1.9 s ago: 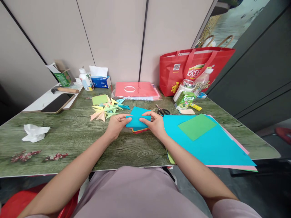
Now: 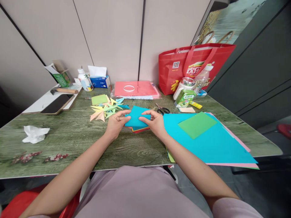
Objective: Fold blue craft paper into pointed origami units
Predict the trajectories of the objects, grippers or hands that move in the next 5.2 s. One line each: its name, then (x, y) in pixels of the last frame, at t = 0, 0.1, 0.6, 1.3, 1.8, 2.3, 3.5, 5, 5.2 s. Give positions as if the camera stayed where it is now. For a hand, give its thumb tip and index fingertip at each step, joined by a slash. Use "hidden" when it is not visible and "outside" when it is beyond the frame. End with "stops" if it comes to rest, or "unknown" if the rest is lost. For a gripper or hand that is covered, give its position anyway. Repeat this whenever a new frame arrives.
left hand: (131, 117)/(131, 111) (131, 117)/(131, 111) (132, 118)/(132, 115) (130, 116)/(131, 113) (131, 116)/(131, 115) (131, 116)/(129, 117) (130, 117)/(132, 113) stops
right hand: (140, 118)/(142, 115) (140, 118)/(142, 115) (140, 118)/(142, 114) (142, 115)/(145, 113) (143, 115)/(145, 114) (141, 116)/(145, 116) (139, 121)/(140, 111) (132, 123)/(132, 123) (131, 123)/(131, 125)

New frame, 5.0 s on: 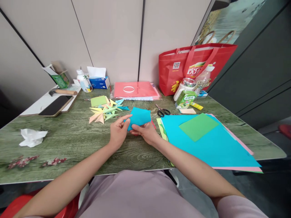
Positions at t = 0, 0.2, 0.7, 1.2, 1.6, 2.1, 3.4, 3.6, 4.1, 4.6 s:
small blue origami paper sheet: (137, 123) (137, 121) (138, 118) (137, 118) (133, 118) (133, 117) (133, 118) (133, 118) (134, 119) (132, 120)
left hand: (131, 120)/(132, 116) (130, 120)/(131, 116) (130, 119)/(132, 116) (128, 119)/(129, 114) (127, 117)/(128, 113) (125, 116)/(127, 112) (126, 116)/(128, 112) (127, 117)/(128, 112) (129, 117)/(127, 109) (135, 127)/(132, 123)
right hand: (132, 126)/(132, 125) (131, 126)/(131, 128) (129, 130)/(130, 129) (132, 125)/(133, 123) (136, 120)/(138, 118) (138, 119)/(141, 117) (136, 124)/(141, 120) (135, 125)/(138, 121) stops

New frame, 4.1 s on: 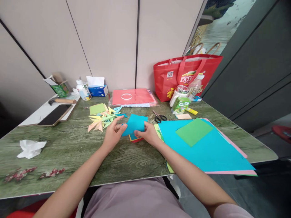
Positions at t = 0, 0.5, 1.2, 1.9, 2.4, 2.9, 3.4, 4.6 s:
left hand: (128, 125)/(125, 117) (134, 134)/(131, 130) (132, 132)/(130, 128) (135, 135)/(132, 131) (130, 132)/(125, 125) (125, 126)/(121, 121) (126, 124)/(124, 120) (131, 130)/(129, 125)
right hand: (134, 132)/(137, 129) (134, 134)/(137, 130) (135, 133)/(138, 124) (136, 128)/(138, 120) (136, 129)/(138, 121) (140, 125)/(142, 119) (139, 125)/(142, 121) (139, 125)/(139, 122)

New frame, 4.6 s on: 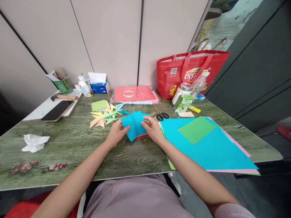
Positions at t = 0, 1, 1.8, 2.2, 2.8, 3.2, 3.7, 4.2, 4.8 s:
small blue origami paper sheet: (134, 126) (139, 127) (136, 133) (135, 133) stops
left hand: (133, 126)/(131, 122) (136, 134)/(135, 119) (137, 130)/(136, 128) (137, 130)/(134, 128) (136, 129)/(134, 127) stops
right hand: (141, 122)/(141, 119) (143, 122)/(144, 115) (138, 127)/(138, 120) stops

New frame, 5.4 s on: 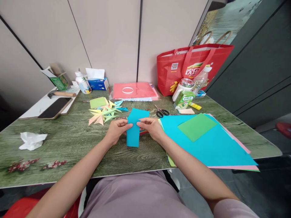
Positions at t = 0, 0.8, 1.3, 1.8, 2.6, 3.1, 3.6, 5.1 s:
small blue origami paper sheet: (133, 132) (134, 132) (133, 132) (133, 132) (132, 130) (132, 131) (133, 131) (134, 125)
left hand: (134, 125)/(133, 125) (136, 132)/(137, 129) (136, 132)/(136, 129) (137, 132)/(136, 129) (135, 128)/(134, 125) (133, 123)/(132, 124) (132, 123)/(131, 123) (137, 131)/(138, 132)
right hand: (138, 124)/(139, 122) (138, 124)/(139, 121) (137, 124)/(139, 122) (138, 124)/(139, 121) (135, 130)/(138, 126) (134, 131)/(137, 128) (135, 130)/(137, 127) (138, 124)/(140, 122)

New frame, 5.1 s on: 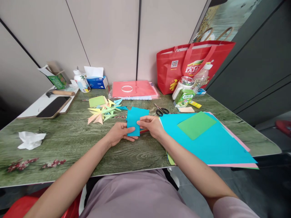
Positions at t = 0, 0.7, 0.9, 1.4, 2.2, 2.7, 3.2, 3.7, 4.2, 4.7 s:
left hand: (137, 130)/(137, 131) (135, 125)/(135, 129) (133, 124)/(131, 130) (132, 123)/(130, 129) (130, 121)/(127, 126) (127, 118)/(126, 121) (128, 117)/(128, 124) (132, 124)/(125, 133) (130, 129)/(127, 135) (131, 126)/(120, 130)
right hand: (137, 123)/(140, 120) (138, 123)/(140, 119) (137, 123)/(140, 120) (137, 123)/(139, 120) (136, 125)/(138, 122) (135, 127)/(137, 124) (136, 126)/(138, 123) (135, 123)/(138, 116) (135, 126)/(132, 126) (146, 112)/(144, 110)

